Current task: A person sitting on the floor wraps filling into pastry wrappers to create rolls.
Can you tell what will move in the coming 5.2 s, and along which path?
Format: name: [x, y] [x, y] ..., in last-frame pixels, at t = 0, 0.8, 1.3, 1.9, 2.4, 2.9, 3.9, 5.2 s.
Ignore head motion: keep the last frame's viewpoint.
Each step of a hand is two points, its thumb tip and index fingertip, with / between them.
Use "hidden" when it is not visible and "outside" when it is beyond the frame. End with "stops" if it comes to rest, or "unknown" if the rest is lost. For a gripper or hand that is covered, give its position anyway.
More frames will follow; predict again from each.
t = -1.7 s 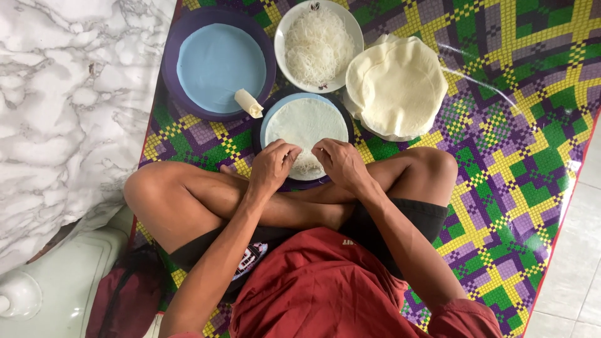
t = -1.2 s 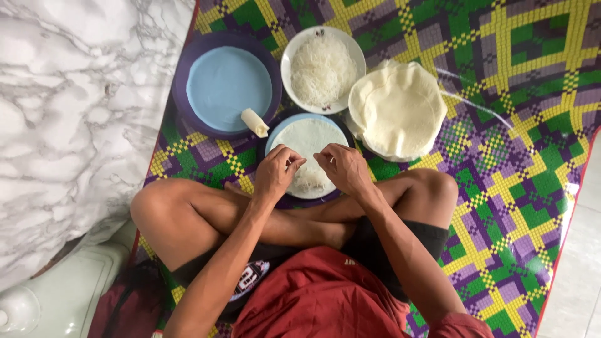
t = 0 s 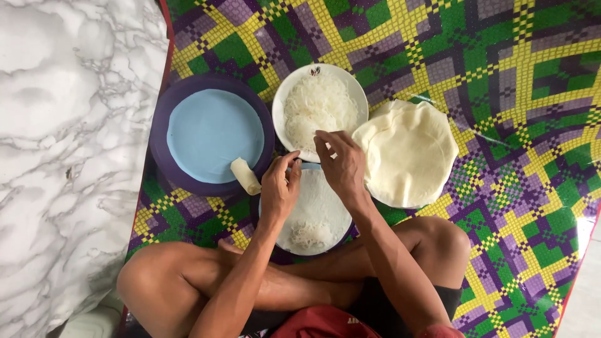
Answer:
pinch of white noodle strands: hidden [317, 147] [334, 137] [345, 189] [323, 217] [316, 226] [313, 227] [311, 233]
left hand: [295, 159]/[297, 150] [298, 162]/[299, 151] [299, 168]/[301, 156] [317, 191]/[304, 162] [308, 221]/[323, 200] [314, 232]/[314, 223] [312, 231]/[314, 223] [307, 238]/[312, 229]
right hand: [318, 138]/[315, 134] [318, 146]/[321, 142] [339, 138]/[334, 135] [353, 190]/[349, 181] [333, 222]/[330, 206] [332, 224]/[320, 215] [322, 216]/[309, 214] [313, 228]/[311, 221]

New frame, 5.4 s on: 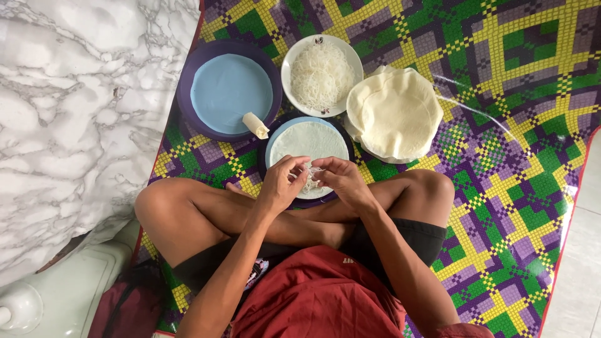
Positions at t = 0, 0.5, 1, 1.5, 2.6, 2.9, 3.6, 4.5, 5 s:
left hand: [307, 171]/[310, 159] [308, 173]/[310, 169] [308, 173]/[310, 169] [307, 173]/[306, 171] [303, 175]/[304, 171] [301, 178]/[303, 174] [294, 176]/[297, 172] [299, 183]/[300, 175] [300, 187]/[297, 178]
right hand: [314, 175]/[314, 165] [317, 175]/[317, 168] [319, 178]/[316, 171] [319, 173]/[317, 169] [323, 174]/[317, 170] [318, 173]/[316, 173] [319, 170]/[313, 168] [317, 185]/[313, 174] [324, 182]/[319, 169]

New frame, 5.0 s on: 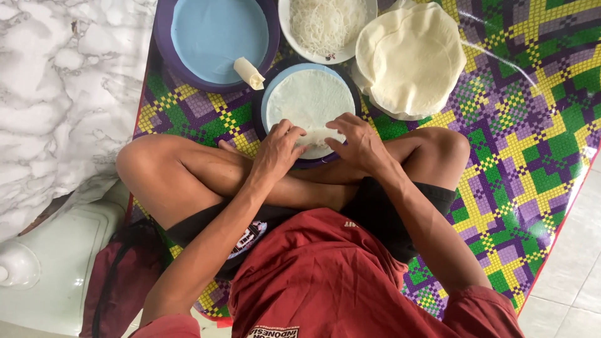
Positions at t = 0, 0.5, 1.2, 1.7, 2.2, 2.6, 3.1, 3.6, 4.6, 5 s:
left hand: [305, 146]/[302, 136] [305, 142]/[306, 134] [306, 143]/[303, 124] [308, 146]/[306, 130] [301, 137]/[299, 138] [304, 133]/[300, 134] [305, 133]/[302, 134] [334, 135]/[333, 130] [306, 140]/[304, 139] [307, 146]/[305, 126]
right hand: [332, 141]/[327, 126] [325, 142]/[318, 131] [321, 146]/[317, 128] [327, 146]/[320, 128] [340, 118]/[334, 118] [334, 124]/[333, 123] [348, 122]/[339, 119] [346, 129]/[346, 129] [335, 132]/[330, 135] [324, 148]/[317, 127]

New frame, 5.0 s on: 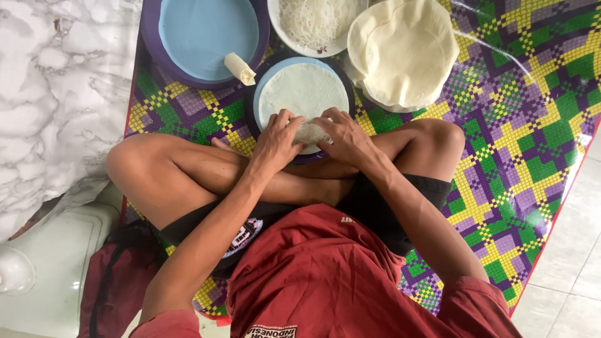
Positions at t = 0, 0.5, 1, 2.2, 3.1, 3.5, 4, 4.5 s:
left hand: [304, 141]/[301, 120] [300, 141]/[302, 130] [293, 133]/[290, 128] [284, 140]/[283, 136] [289, 132]/[283, 121] [294, 134]/[292, 121] [296, 137]/[300, 123] [296, 138]/[293, 118]
right hand: [321, 142]/[314, 121] [324, 137]/[316, 129] [342, 121]/[332, 114] [323, 137]/[316, 127] [326, 140]/[320, 117] [325, 137]/[322, 116] [324, 137]/[311, 123] [323, 137]/[318, 111]

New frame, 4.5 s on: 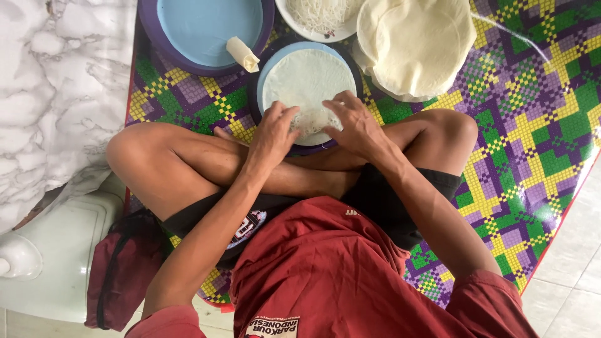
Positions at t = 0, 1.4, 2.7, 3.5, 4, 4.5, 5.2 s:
left hand: [299, 129]/[297, 109] [303, 129]/[296, 110] [305, 133]/[308, 119] [307, 120]/[295, 101] [267, 103]/[257, 94] [267, 97]/[266, 97] [264, 95]/[263, 98]
right hand: [328, 129]/[323, 101] [331, 129]/[321, 107] [325, 129]/[316, 118] [312, 125]/[312, 102] [354, 92]/[355, 84] [352, 91]/[351, 86] [352, 84]/[352, 74]

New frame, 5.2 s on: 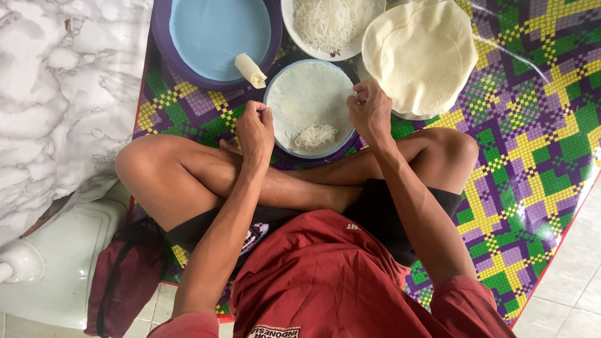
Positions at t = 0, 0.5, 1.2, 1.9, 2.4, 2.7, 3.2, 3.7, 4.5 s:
left hand: [267, 109]/[266, 111] [275, 124]/[262, 108] [312, 143]/[310, 132] [307, 144]/[306, 135] [308, 147]/[304, 133] [308, 148]/[306, 137] [312, 145]/[308, 135] [306, 142]/[300, 139] [307, 143]/[304, 135]
right hand: [354, 100]/[355, 90] [356, 109]/[360, 97] [326, 144]/[318, 130] [327, 143]/[320, 133] [323, 145]/[316, 130] [327, 145]/[319, 134] [324, 144]/[319, 133] [334, 133]/[336, 135] [321, 142]/[320, 138]

